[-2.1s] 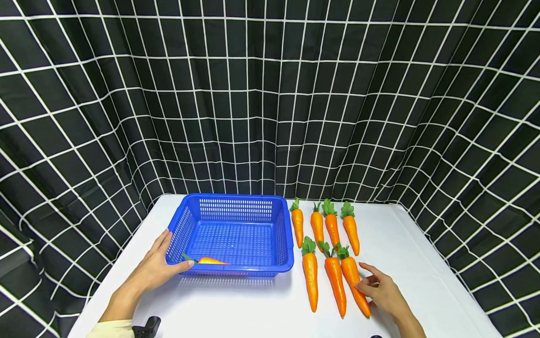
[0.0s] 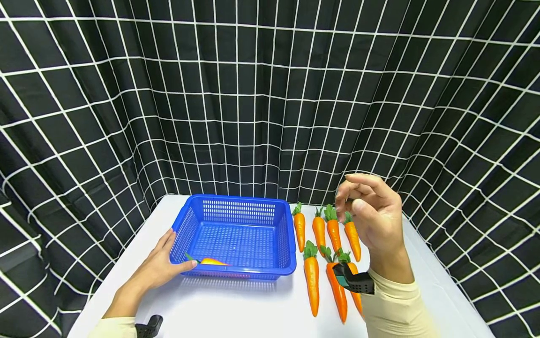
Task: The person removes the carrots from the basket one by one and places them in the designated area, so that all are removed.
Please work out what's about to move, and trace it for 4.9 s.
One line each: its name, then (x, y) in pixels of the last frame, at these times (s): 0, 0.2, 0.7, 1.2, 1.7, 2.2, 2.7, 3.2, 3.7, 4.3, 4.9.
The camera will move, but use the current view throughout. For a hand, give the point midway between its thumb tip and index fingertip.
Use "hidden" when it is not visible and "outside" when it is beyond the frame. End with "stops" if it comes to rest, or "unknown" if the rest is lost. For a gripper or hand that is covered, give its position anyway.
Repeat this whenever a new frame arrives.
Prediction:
orange toy carrot with green leaves: (214, 263) (214, 263) (214, 263) (214, 263) (214, 263) (214, 263) (214, 263) (217, 264) (218, 262) (220, 227) (244, 204)
right hand: (354, 189) (332, 183) (270, 188) (232, 207) (222, 225) (217, 242) (213, 260) (217, 263) (217, 261) (219, 219) (245, 192)

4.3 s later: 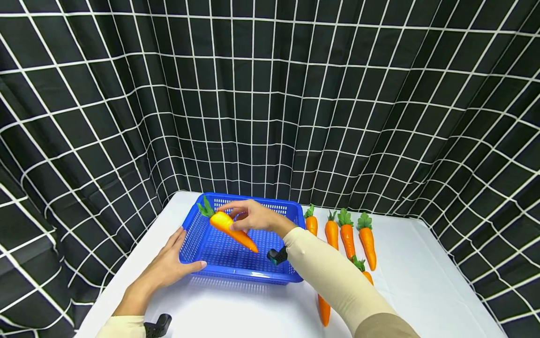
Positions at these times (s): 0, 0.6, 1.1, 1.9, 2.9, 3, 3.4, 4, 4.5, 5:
orange toy carrot with green leaves: (230, 228) (256, 207) (279, 205) (326, 212) (400, 232) (407, 235) (423, 246) (416, 265) (403, 281) (398, 288)
right hand: (229, 220) (257, 194) (284, 190) (338, 196) (415, 216) (421, 218) (440, 232) (428, 250) (411, 265) (405, 272)

